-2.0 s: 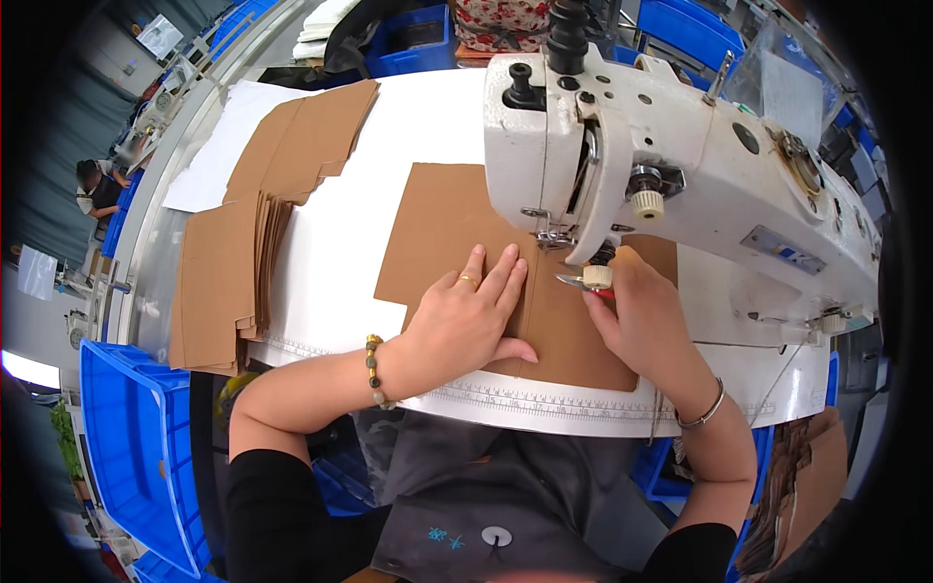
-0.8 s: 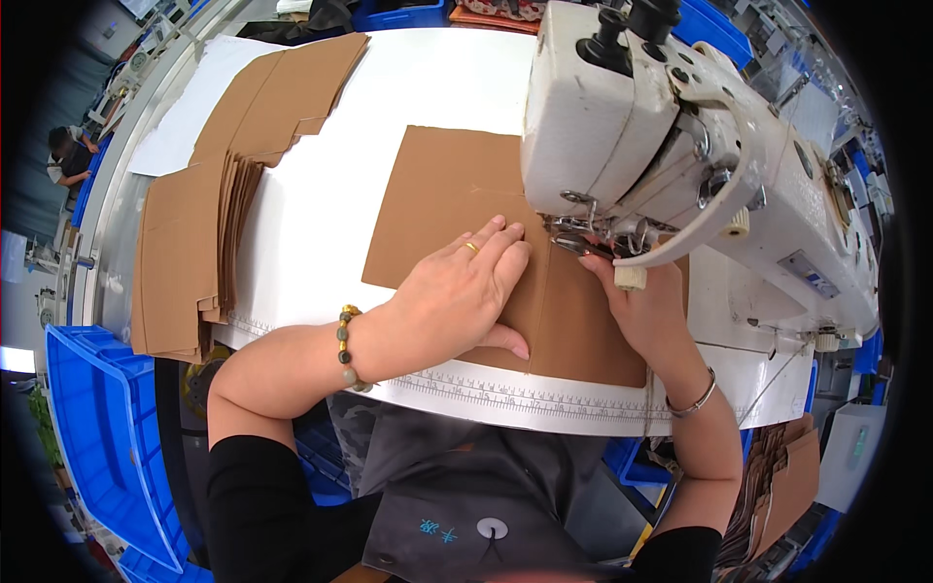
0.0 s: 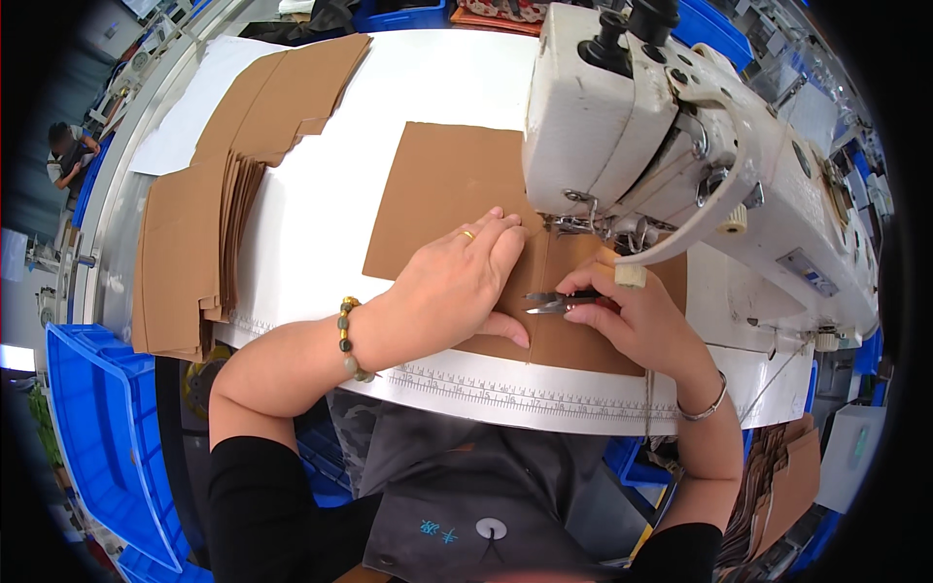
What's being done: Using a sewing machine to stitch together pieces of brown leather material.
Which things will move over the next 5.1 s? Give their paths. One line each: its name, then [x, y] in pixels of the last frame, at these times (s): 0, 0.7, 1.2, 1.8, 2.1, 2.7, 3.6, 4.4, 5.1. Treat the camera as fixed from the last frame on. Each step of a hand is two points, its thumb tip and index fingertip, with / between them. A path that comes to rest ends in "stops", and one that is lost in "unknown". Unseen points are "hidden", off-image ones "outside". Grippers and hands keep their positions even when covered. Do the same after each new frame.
thread snips: [563, 302] [858, 365] hidden hidden hidden hidden [586, 306] [561, 310] [555, 327]
brown leather panel: [532, 248] [525, 235] [513, 237] [513, 236] [513, 237] [516, 236] [529, 228] [529, 231] [523, 223]
left hand: [518, 339]/[520, 233] [531, 317]/[545, 231] [534, 315]/[536, 231] [540, 314]/[538, 232] [540, 313]/[535, 236] [538, 304]/[518, 227] [523, 311]/[510, 222] [520, 310]/[507, 221] [516, 306]/[506, 217]
right hand: [566, 318]/[571, 285] [858, 325]/[844, 305] [884, 311]/[880, 311] unknown

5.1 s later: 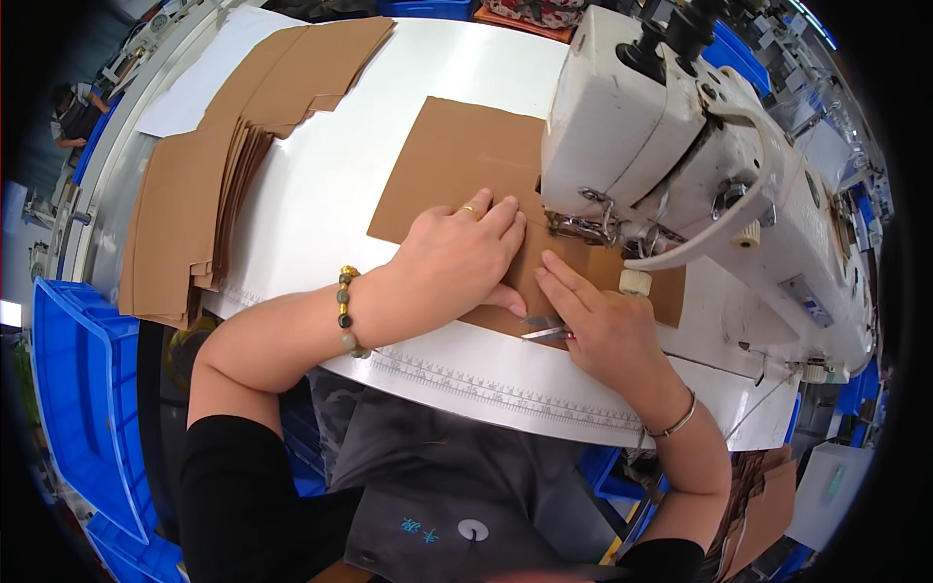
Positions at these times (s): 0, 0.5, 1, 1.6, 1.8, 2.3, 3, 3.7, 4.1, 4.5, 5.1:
thread snips: [548, 329] [553, 327] [555, 325] [591, 306] [618, 292] [585, 288] [529, 314] [554, 295] [580, 289] [591, 287] [576, 289]
brown leather panel: [528, 222] [527, 215] [529, 213] [529, 211] [528, 212] [526, 271] [511, 308] [509, 304] [495, 292] [503, 289] [487, 301]
left hand: [511, 304]/[511, 214] [515, 299]/[513, 209] [518, 293]/[516, 204] [524, 289]/[516, 201] [521, 286]/[515, 202] [483, 343]/[488, 250] [481, 307]/[475, 296] [370, 397]/[353, 385] [301, 340]/[291, 334] [294, 339]/[285, 337] [351, 384]/[374, 355]
right hand: [562, 327]/[548, 276] [567, 321]/[550, 272] [572, 315]/[552, 268] [588, 305]/[572, 265] [589, 290]/[575, 276] [583, 300]/[598, 279] [531, 329]/[549, 314] [552, 306]/[561, 292] [583, 290]/[587, 284] [587, 288]/[591, 283] [571, 293]/[578, 283]

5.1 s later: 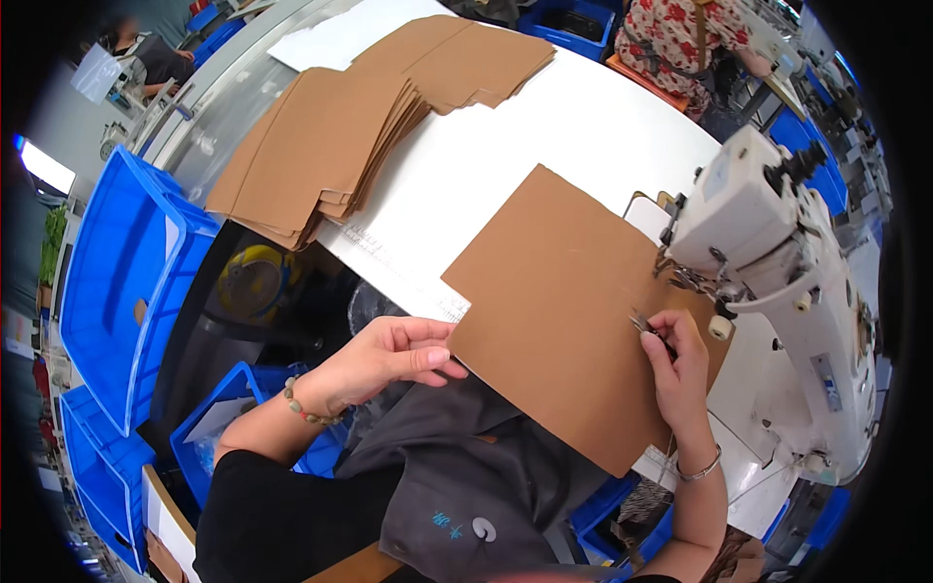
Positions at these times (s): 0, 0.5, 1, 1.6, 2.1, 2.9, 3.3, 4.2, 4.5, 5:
thread snips: [650, 332] [641, 331] [635, 325] [635, 345] [630, 349] [631, 350] [613, 369] [607, 364] [624, 353] [664, 308]
brown leather panel: [583, 318] [570, 274] [281, 135] [309, 146] stops
brown leather panel: [464, 61] [464, 61] [464, 61] [464, 61] [456, 54] [456, 57] [521, 77] [521, 267] [604, 293] [625, 297]
left hand: [444, 352]/[467, 334] [470, 176]/[485, 155] [183, 158]/[185, 143] [363, 78]/[357, 77] [452, 98]/[444, 98] [447, 79]/[438, 85] [532, 147]/[526, 140] [456, 340]/[478, 248] [552, 363]/[585, 276] [571, 355]/[614, 280]
right hand: [646, 334]/[653, 328] [639, 339]/[644, 332] [638, 338]/[643, 331] [619, 350]/[634, 338] [612, 355]/[628, 345] [611, 355]/[627, 346] [614, 369]/[618, 351] [627, 354]/[626, 333] [639, 353]/[646, 344] [665, 320]/[679, 322]

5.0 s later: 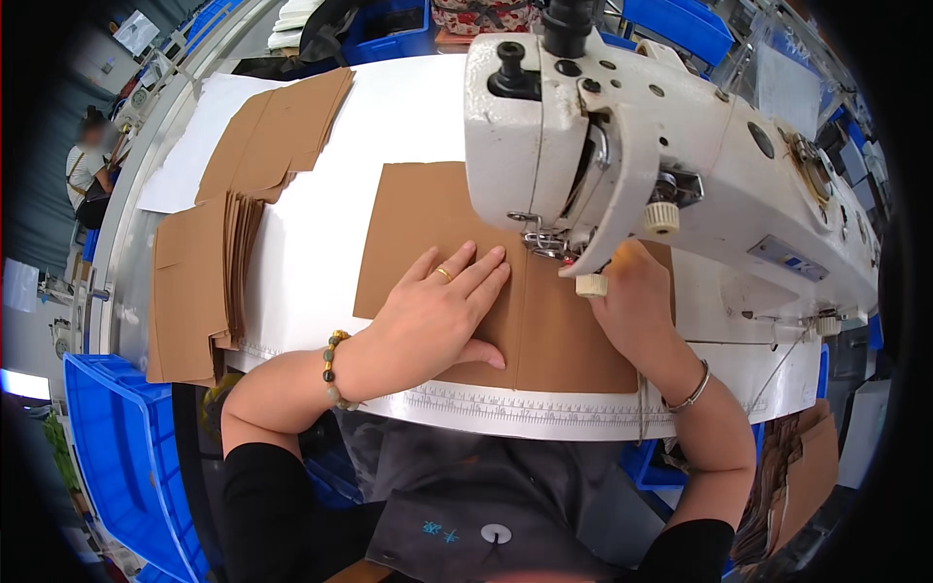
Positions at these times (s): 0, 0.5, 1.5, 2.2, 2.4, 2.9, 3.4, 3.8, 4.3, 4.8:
thread snips: [569, 262] [568, 326] [554, 332] [558, 329] [566, 329] hidden hidden hidden hidden hidden
brown leather panel: [518, 277] [521, 263] [502, 248] stops
left hand: [492, 359]/[498, 267] [502, 345]/[497, 246] [522, 246]/[511, 227] [503, 263]/[501, 237] [522, 339]/[522, 259] [532, 350]/[525, 259] [534, 346]/[525, 256] [530, 346]/[525, 254] [524, 348]/[523, 256] [516, 343]/[519, 256]
right hand: [576, 273]/[592, 268] [569, 313]/[571, 299] [574, 324]/[545, 280] [568, 316]/[547, 273] [578, 320]/[553, 276] unknown

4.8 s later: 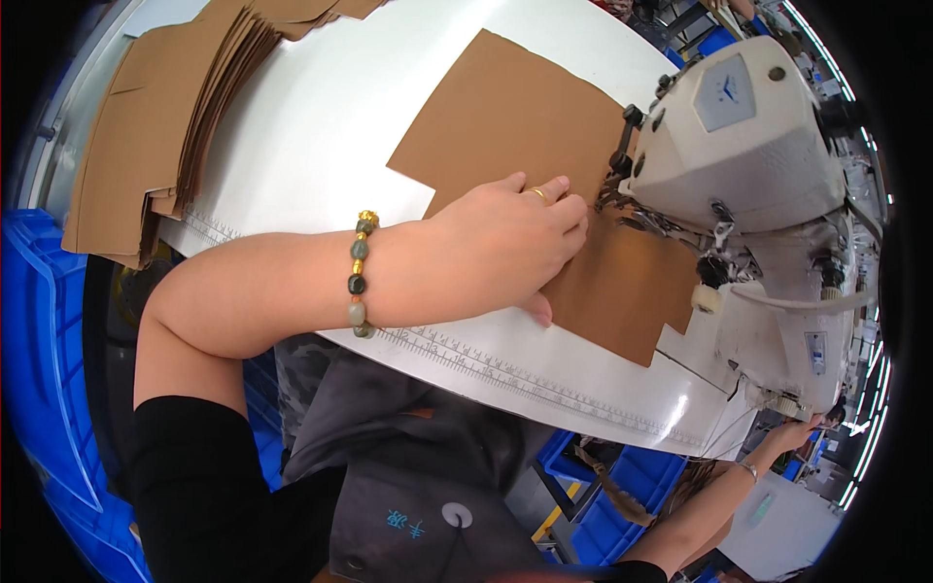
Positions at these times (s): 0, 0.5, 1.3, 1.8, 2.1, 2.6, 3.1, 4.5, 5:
thread snips: hidden hidden [584, 290] [560, 316] [560, 316] [566, 311] [571, 309] [639, 293] [580, 285]
brown leather panel: [551, 201] [545, 200] [540, 199] [540, 196] [541, 194] [542, 192] [545, 189] [510, 220] [488, 249]
left hand: [530, 306]/[571, 215] [526, 305]/[574, 215] [530, 304]/[571, 217] [530, 305]/[570, 219] [533, 304]/[573, 218] [536, 297]/[575, 210] [540, 291]/[579, 208] [479, 333]/[525, 239] [485, 282]/[495, 248]
right hand: [819, 414]/[811, 407] [809, 416]/[807, 403] [606, 297]/[606, 224] [572, 311]/[572, 265] [576, 308]/[574, 264] [579, 304]/[577, 256] [583, 300]/[577, 251] [605, 290]/[613, 272] [570, 305]/[590, 278]

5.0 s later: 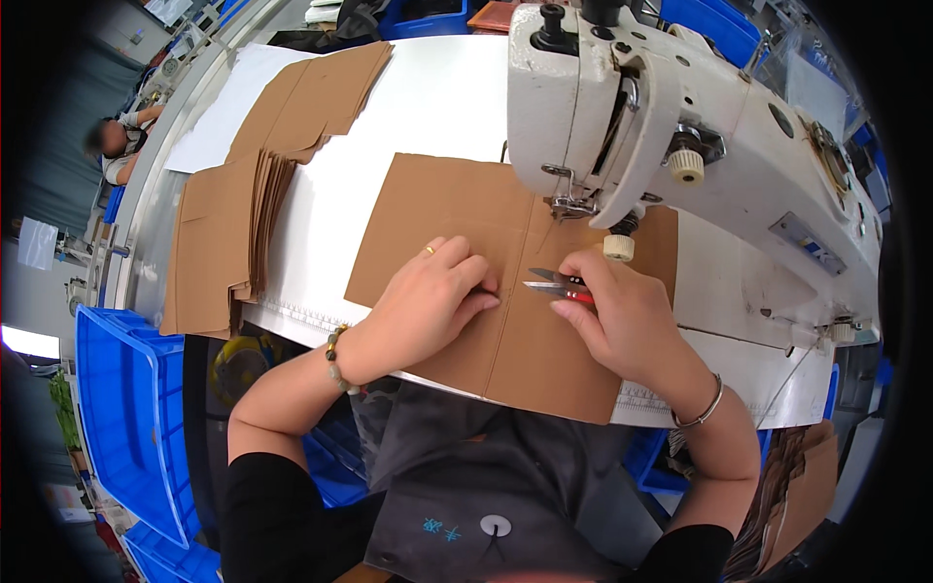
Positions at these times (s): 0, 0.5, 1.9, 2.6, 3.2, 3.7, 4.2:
thread snips: [563, 286] [537, 292] [601, 265] [577, 278] [584, 280] [580, 281] [579, 296]
brown leather panel: [513, 284] [516, 286] [568, 251] [535, 260] [200, 234] [212, 246] [212, 246]
left hand: [487, 307]/[486, 278] [498, 282]/[494, 268] [331, 344]/[327, 350] [387, 271]/[413, 262] [103, 265]/[110, 248] [144, 260]/[135, 262] [316, 144]/[314, 145]
right hand: [559, 305]/[569, 277] [544, 309]/[554, 292] [601, 270]/[598, 261] [573, 286]/[577, 271] [567, 306]/[581, 266] [567, 304]/[581, 264] [564, 311]/[572, 286]

